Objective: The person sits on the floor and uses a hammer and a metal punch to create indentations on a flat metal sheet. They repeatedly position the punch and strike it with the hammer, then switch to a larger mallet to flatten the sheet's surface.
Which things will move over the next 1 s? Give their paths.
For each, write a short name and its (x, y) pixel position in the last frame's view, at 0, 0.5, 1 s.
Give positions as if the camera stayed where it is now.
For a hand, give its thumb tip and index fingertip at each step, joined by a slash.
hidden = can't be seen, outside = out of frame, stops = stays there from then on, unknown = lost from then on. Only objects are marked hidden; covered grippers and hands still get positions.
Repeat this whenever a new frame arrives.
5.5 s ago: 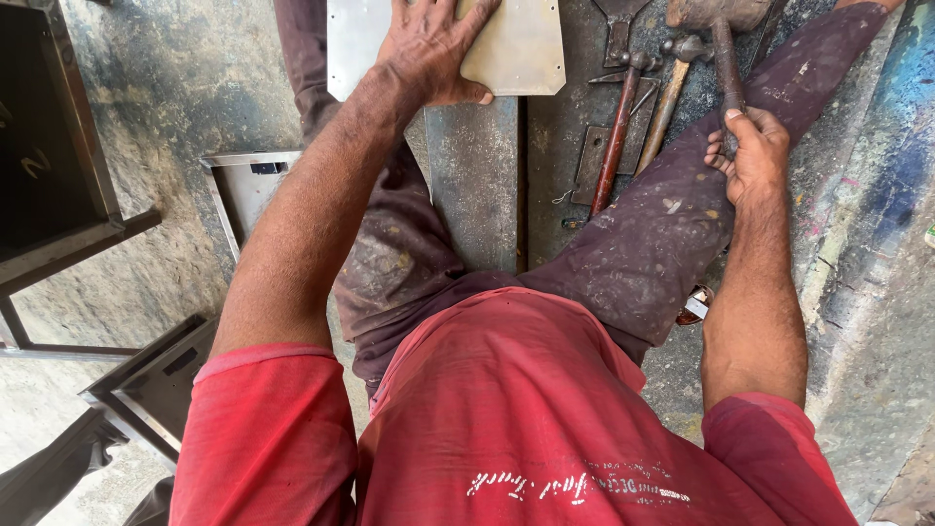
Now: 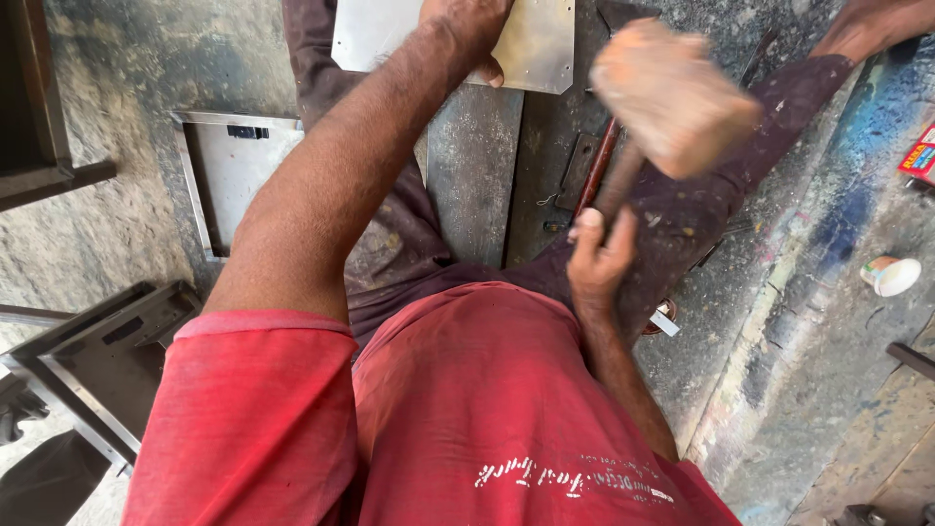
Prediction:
large wooden mallet: (660, 117) (855, 238) (716, 92)
right hand: (591, 213)/(601, 199) (729, 246)/(747, 214) (629, 201)/(622, 209)

